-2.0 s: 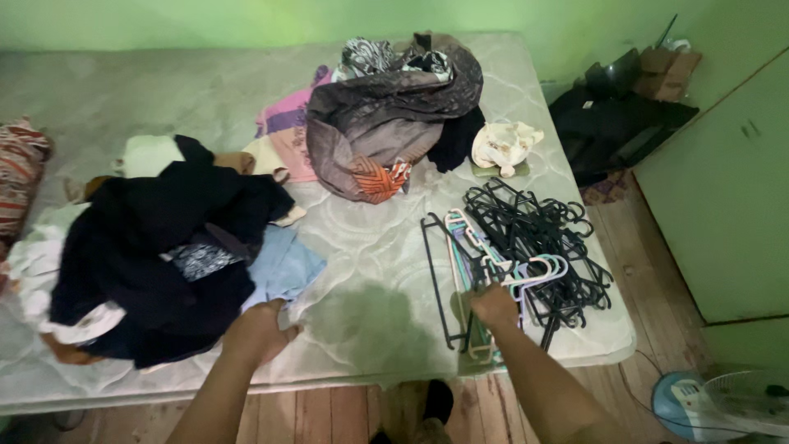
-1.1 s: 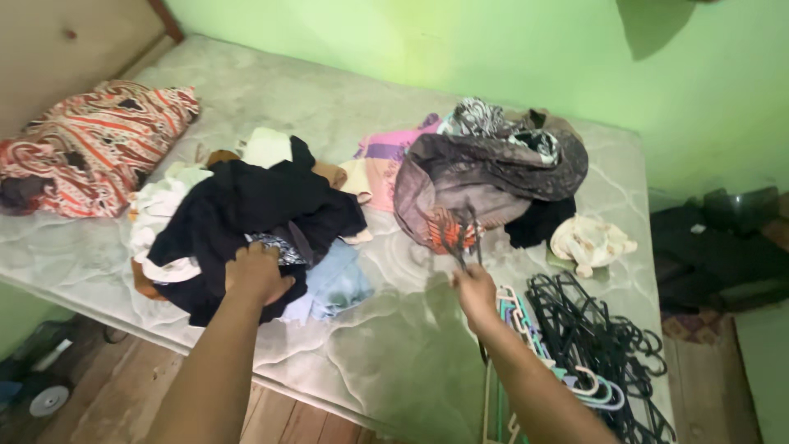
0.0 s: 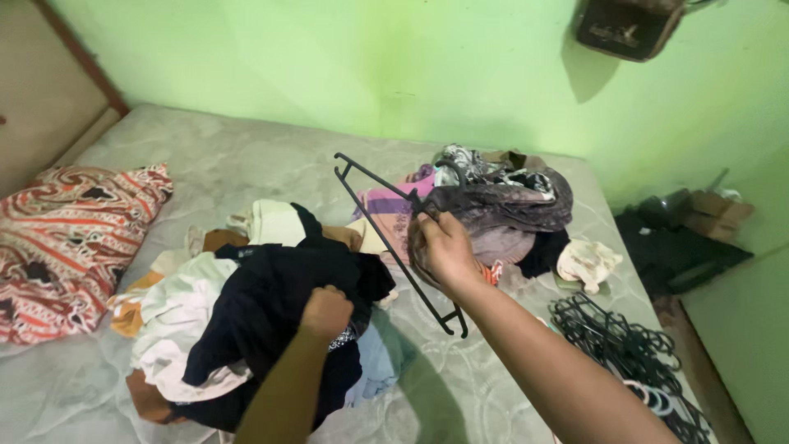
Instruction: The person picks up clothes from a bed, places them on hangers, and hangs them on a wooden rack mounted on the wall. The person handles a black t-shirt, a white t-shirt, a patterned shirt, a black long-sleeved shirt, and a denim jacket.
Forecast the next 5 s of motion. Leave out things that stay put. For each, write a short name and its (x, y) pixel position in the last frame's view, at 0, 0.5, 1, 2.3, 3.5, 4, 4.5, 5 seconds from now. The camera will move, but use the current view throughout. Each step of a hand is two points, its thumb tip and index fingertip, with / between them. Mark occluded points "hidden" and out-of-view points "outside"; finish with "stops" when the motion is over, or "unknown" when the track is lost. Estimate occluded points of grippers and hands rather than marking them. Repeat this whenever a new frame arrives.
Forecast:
black plastic hanger: (407, 237) (423, 248) (529, 167) (617, 202) (475, 234) (485, 158) (490, 146) (515, 111)
black t-shirt with red and blue logo: (284, 296) (339, 282) (450, 304) (427, 308) (417, 305) (438, 205) (430, 273) (462, 277)
left hand: (344, 310)/(340, 310) (363, 217)/(358, 217) (472, 186)/(439, 171) (447, 114)/(434, 119) (433, 139)/(429, 133) (379, 194)/(376, 182) (406, 222)/(402, 205) (424, 159)/(407, 158)
right hand: (424, 216)/(422, 232) (400, 233)/(423, 226) (522, 183)/(539, 173) (641, 180)/(619, 229) (460, 191)/(460, 206) (492, 150)/(488, 167) (530, 85)/(511, 100) (504, 90)/(493, 94)

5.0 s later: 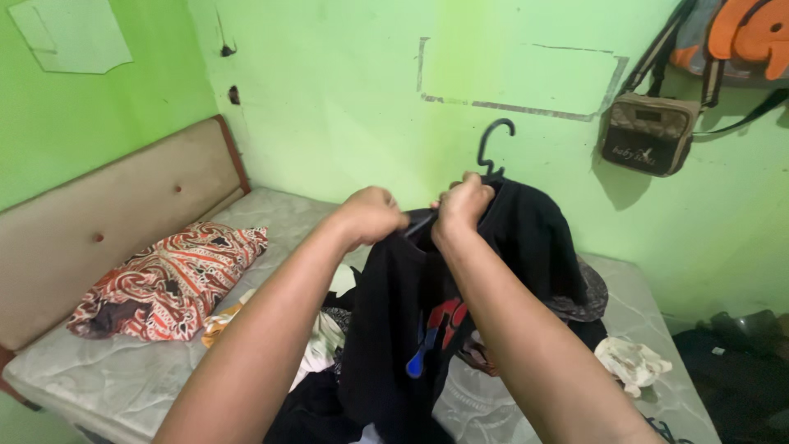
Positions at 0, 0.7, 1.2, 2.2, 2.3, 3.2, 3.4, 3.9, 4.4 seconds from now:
black plastic hanger: (483, 187) (295, 153) outside hidden hidden hidden hidden hidden hidden
black t-shirt with red and blue logo: (432, 314) (308, 327) outside outside outside hidden hidden hidden hidden
left hand: (406, 222)/(395, 223) (234, 189)/(228, 191) outside unknown
right hand: (471, 173)/(465, 176) (344, 162)/(355, 151) (139, 227)/(163, 193) unknown

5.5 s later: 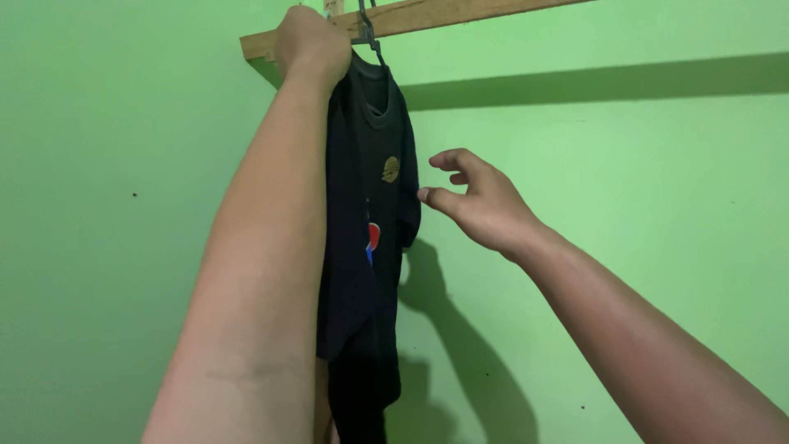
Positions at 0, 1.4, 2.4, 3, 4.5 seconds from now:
black t-shirt with red and blue logo: (367, 234) hidden (386, 217) (386, 217) hidden
right hand: (423, 195)/(438, 162) (432, 224)/(457, 160) (492, 294)/(508, 237) outside/(746, 428) unknown

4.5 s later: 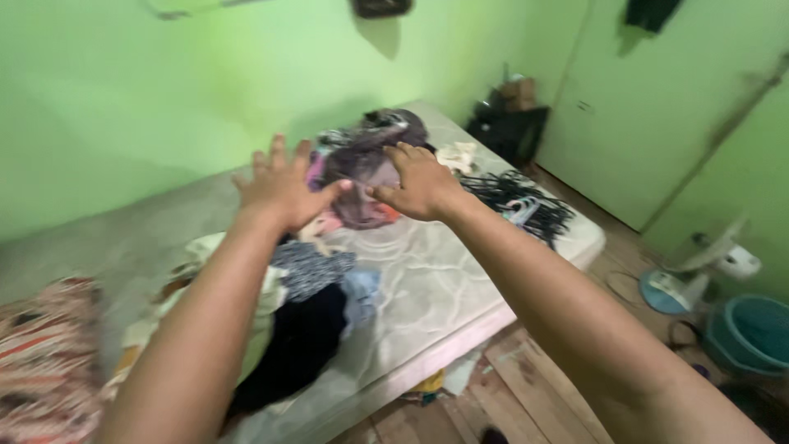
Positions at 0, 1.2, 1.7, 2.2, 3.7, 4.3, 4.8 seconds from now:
pale pink plastic hanger: hidden (483, 217) (414, 109) (351, 173) (268, 136) (312, 129) (315, 129)
white long-sleeved t-shirt: (253, 308) (253, 308) (253, 308) (277, 259) (184, 203) (247, 200) (263, 192)
left hand: (349, 187)/(303, 139) (464, 204)/(454, 190) (361, 180)/(343, 159) (289, 271)/(252, 260) (14, 20)/(2, 20) (50, 13)/(51, 13) outside
right hand: (373, 190)/(393, 141) (493, 219)/(493, 213) (430, 134)/(429, 123) (361, 184)/(357, 186) (298, 142)/(284, 153) (342, 139)/(316, 141) (331, 139)/(306, 133)

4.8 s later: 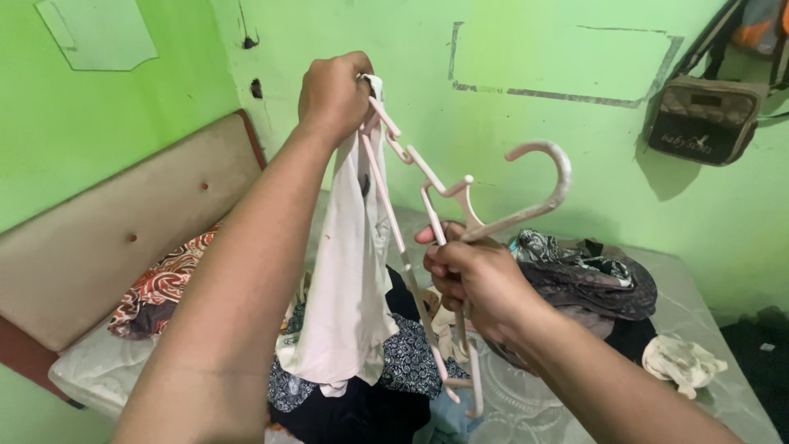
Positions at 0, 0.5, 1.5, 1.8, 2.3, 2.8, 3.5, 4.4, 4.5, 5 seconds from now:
pale pink plastic hanger: (432, 241) (429, 247) (420, 158) (430, 138) (335, 114) (317, 93) (330, 72) outside outside outside
white long-sleeved t-shirt: (345, 265) (358, 270) (329, 267) (322, 282) (321, 261) (320, 251) (349, 267) (369, 224) (370, 222) (348, 227)
left hand: (360, 82)/(369, 76) (372, 96)/(373, 92) (381, 103)/(375, 102) (368, 95)/(368, 94) (267, 87)/(270, 88) (242, 69)/(244, 68) (263, 50)/(258, 47) outside outside outside
right hand: (437, 257)/(423, 239) (431, 266)/(418, 249) (493, 152)/(429, 166) (408, 228)/(378, 225) (436, 227)/(430, 217) (473, 160)/(470, 158) (418, 106)/(439, 82) (505, 9)/(502, 29) (504, 9)/(500, 29) outside/(440, 16)

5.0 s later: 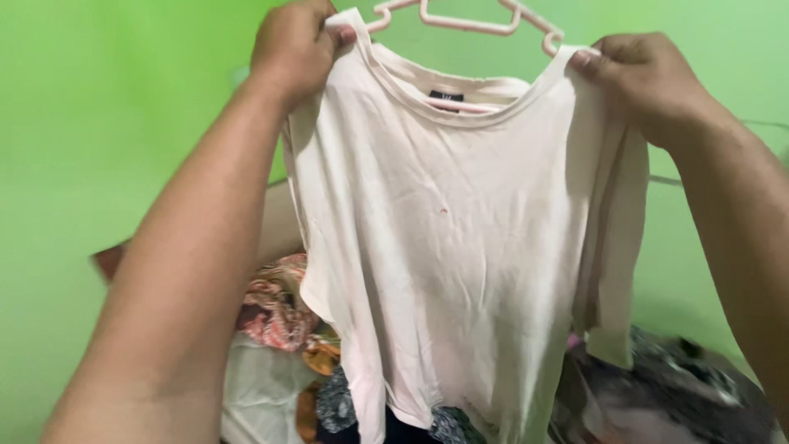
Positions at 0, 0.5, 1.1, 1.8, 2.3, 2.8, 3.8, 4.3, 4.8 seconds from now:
pale pink plastic hanger: (466, 35) (232, 28) outside outside outside hidden hidden hidden hidden
white long-sleeved t-shirt: (456, 253) (256, 244) (51, 326) outside outside outside hidden hidden hidden
left hand: (349, 30)/(336, 22) (93, 20)/(69, 8) outside outside unknown
right hand: (580, 54)/(579, 74) (343, 62)/(355, 70) (82, 91)/(106, 89) outside outside unknown

